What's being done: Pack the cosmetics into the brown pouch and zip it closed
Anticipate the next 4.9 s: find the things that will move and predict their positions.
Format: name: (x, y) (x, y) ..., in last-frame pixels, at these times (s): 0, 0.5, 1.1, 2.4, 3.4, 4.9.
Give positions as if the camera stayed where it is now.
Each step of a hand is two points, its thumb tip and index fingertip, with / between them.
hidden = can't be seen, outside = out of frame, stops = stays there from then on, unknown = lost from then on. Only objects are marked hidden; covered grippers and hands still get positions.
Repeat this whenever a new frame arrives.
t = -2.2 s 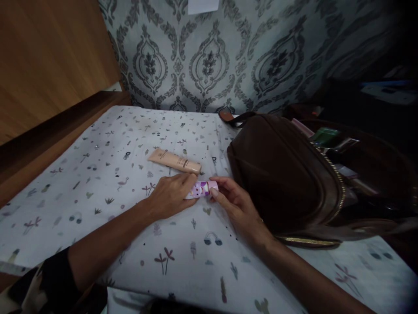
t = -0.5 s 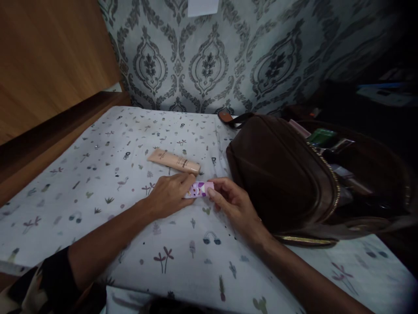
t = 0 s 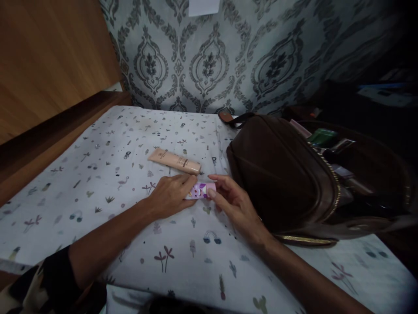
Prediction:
white and purple tube with pink cap: (199, 191) (198, 191) (198, 191) (199, 187) (204, 175) outside
left hand: (195, 195)/(194, 184) (196, 196)/(194, 185) (195, 196)/(194, 185) (200, 198)/(192, 188) (184, 164)/(184, 162) (290, 248)/(372, 244)
right hand: (208, 188)/(207, 179) (210, 187)/(208, 181) (209, 190)/(208, 181) (215, 182)/(211, 188) (217, 194)/(215, 184) unknown

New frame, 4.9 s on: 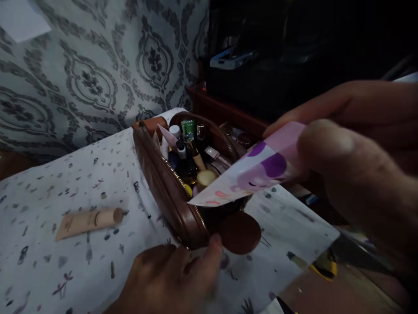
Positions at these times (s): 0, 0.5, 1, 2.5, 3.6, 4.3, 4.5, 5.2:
white and purple tube with pink cap: (255, 170) hidden hidden (260, 155) hidden (215, 207) (219, 207) (209, 199)

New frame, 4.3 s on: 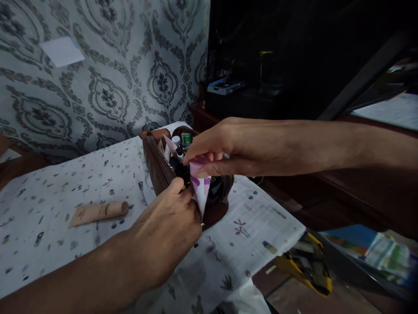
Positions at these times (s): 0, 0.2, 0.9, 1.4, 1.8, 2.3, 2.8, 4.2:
white and purple tube with pink cap: (201, 186) (203, 186) (198, 183) (202, 186) (199, 200) stops
left hand: (181, 231)/(189, 224) (178, 232)/(183, 225) (177, 226)/(187, 222) (182, 225)/(187, 219) (183, 227)/(184, 228) (184, 229)/(185, 229) (188, 230)/(189, 225) (168, 149)/(175, 151)
right hand: (192, 173)/(199, 175) (196, 174)/(202, 176) (185, 163)/(206, 166) (190, 163)/(210, 164) (194, 188)/(211, 190) (194, 194)/(200, 201) (178, 166)/(182, 171) (174, 153)/(153, 133)

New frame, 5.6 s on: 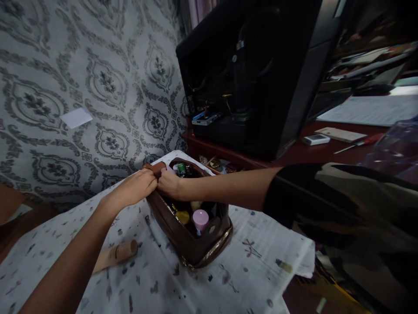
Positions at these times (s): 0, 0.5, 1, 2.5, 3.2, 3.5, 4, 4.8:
beige cosmetic tube: (111, 256) (111, 256) (111, 256) (111, 256) (111, 256) (111, 256) (111, 256) (113, 277)
beige tube cap: (133, 247) (133, 247) (133, 247) (133, 247) (133, 247) (133, 247) (133, 247) (130, 272)
cosmetic tube with yellow cap: (182, 217) (182, 217) hidden (186, 230) (187, 223) (187, 223) hidden hidden
left hand: (154, 181)/(151, 189) (156, 183)/(155, 190) (158, 179)/(156, 188) (160, 182)/(155, 192) (164, 181)/(165, 186) (165, 178)/(165, 185) (138, 196)/(140, 184) (106, 262)/(114, 248)
right hand: (158, 192)/(159, 189) (174, 198)/(176, 204) (187, 202)/(185, 206) (180, 210)/(174, 213) (179, 175)/(175, 179) (173, 176)/(174, 180) (170, 180)/(172, 187) (125, 288)/(124, 266)

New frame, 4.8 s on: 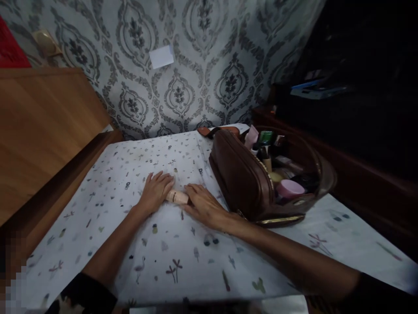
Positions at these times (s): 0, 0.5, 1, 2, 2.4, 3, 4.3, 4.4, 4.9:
beige cosmetic tube: (171, 195) (165, 210) (173, 198) (172, 199) (172, 199) (172, 199) (178, 197) stops
beige tube cap: (184, 199) (182, 211) (191, 196) (189, 195) (189, 194) (189, 195) (196, 193) stops
left hand: (171, 183)/(173, 178) (160, 214)/(160, 201) (170, 204)/(166, 198) (166, 201)/(166, 197) (166, 200)/(165, 197) (166, 200)/(165, 197) (171, 201)/(168, 193) (172, 201)/(169, 192) (171, 199)/(171, 191)
right hand: (184, 205)/(183, 193) (179, 221)/(177, 204) (184, 199)/(183, 194) (186, 195)/(188, 192) (185, 202)/(185, 181) (185, 200)/(188, 181) (189, 200)/(187, 183) unknown

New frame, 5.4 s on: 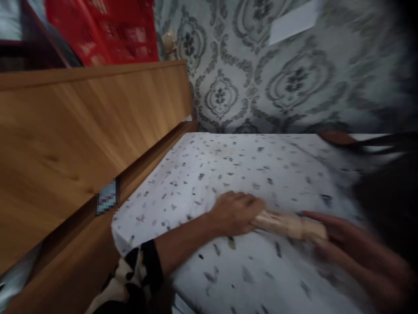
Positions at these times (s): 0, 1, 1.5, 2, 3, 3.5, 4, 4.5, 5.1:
beige tube cap: (315, 231) (321, 238) (323, 235) (320, 232) (320, 240) (316, 235) (316, 237) (314, 235) (312, 234)
left hand: (261, 223)/(259, 208) (259, 216)/(257, 214) (253, 212)/(255, 210) (251, 213)/(254, 210) (249, 218)/(257, 217) (250, 217)/(256, 216) stops
right hand: (306, 234)/(298, 216) (311, 243)/(309, 223) (328, 235)/(306, 219) (327, 229)/(304, 216) (336, 234)/(306, 216) (308, 242)/(310, 231) (387, 238)/(337, 271) (383, 234)/(325, 219) (359, 231)/(325, 220)

